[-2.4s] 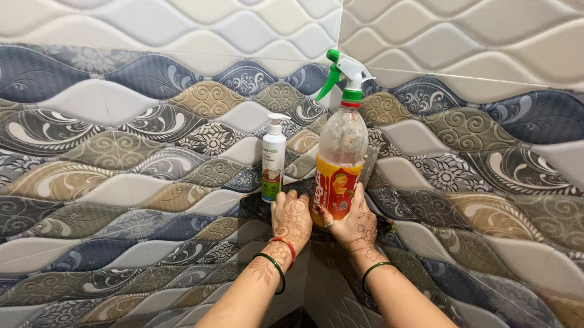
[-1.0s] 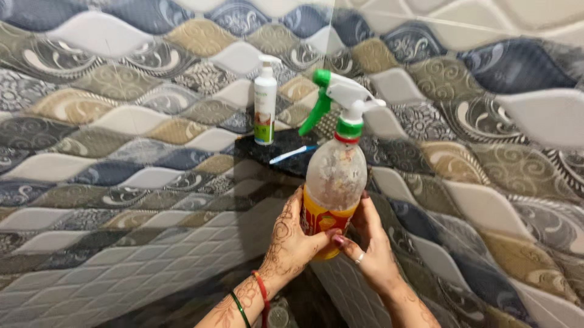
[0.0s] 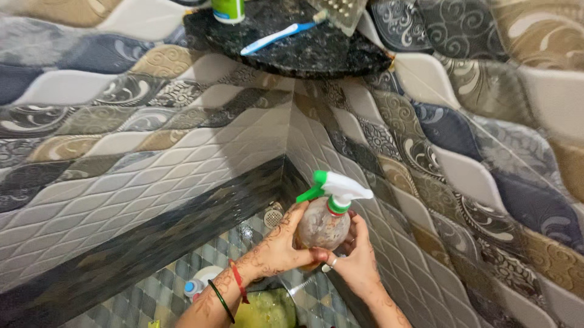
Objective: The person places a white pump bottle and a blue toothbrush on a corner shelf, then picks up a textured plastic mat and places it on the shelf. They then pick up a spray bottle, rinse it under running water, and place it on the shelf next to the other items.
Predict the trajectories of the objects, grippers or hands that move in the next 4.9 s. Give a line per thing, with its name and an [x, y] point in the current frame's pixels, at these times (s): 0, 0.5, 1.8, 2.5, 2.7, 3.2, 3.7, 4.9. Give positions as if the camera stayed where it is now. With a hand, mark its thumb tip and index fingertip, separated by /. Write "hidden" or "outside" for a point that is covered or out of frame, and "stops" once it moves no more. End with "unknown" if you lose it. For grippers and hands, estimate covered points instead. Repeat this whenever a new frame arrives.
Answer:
clear spray bottle with orange label and green-white trigger: [325, 223] [301, 219] [293, 238] [297, 237] [299, 234] [301, 236] [301, 231] [306, 235]
left hand: [325, 260]/[309, 200] [308, 226]/[303, 200] [303, 244]/[304, 234] [303, 244]/[307, 239] [309, 241]/[309, 233] [309, 245]/[310, 235] [312, 245]/[315, 238] [308, 242]/[302, 233]
right hand: [318, 253]/[344, 211] [302, 240]/[322, 215] [325, 229]/[328, 228] [308, 240]/[313, 245] [310, 238]/[313, 239] [315, 234]/[313, 236] [317, 241]/[321, 236] [310, 238]/[310, 238]

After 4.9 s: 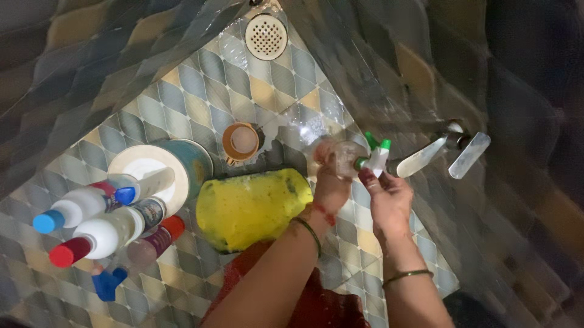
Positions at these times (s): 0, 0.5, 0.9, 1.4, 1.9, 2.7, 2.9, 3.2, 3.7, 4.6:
clear spray bottle with orange label and green-white trigger: [347, 158] [344, 156] [341, 162] [336, 168] [318, 209] hidden hidden hidden hidden hidden
chrome tap lever handle: [469, 156] [469, 156] [450, 153] [465, 164] [465, 164] [465, 164] [465, 164] hidden hidden hidden
left hand: [352, 172]/[333, 148] [358, 169]/[362, 148] [354, 173]/[355, 155] [349, 182]/[351, 159] [341, 204]/[343, 155] unknown
right hand: [364, 172]/[362, 169] [405, 182]/[426, 178] [441, 168]/[421, 171] [396, 199]/[393, 189] [374, 240]/[407, 178] unknown

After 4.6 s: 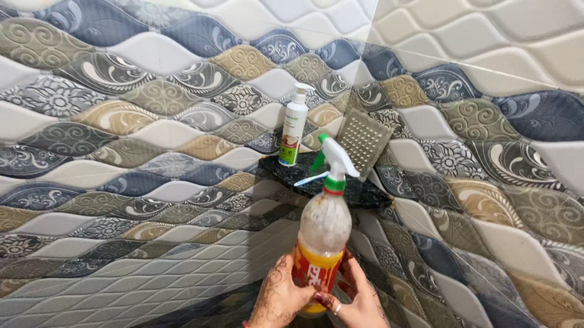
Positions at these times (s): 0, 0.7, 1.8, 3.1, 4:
clear spray bottle with orange label and green-white trigger: [324, 232] [327, 140] [313, 130] [318, 112] [318, 112]
left hand: [323, 289]/[301, 249] [314, 190]/[299, 167] [305, 169]/[292, 150] [301, 182]/[301, 185] [295, 187]/[296, 191]
right hand: [323, 296]/[344, 250] [306, 208]/[337, 175] [307, 195]/[321, 175] [320, 184]/[329, 168] [327, 173]/[324, 161]

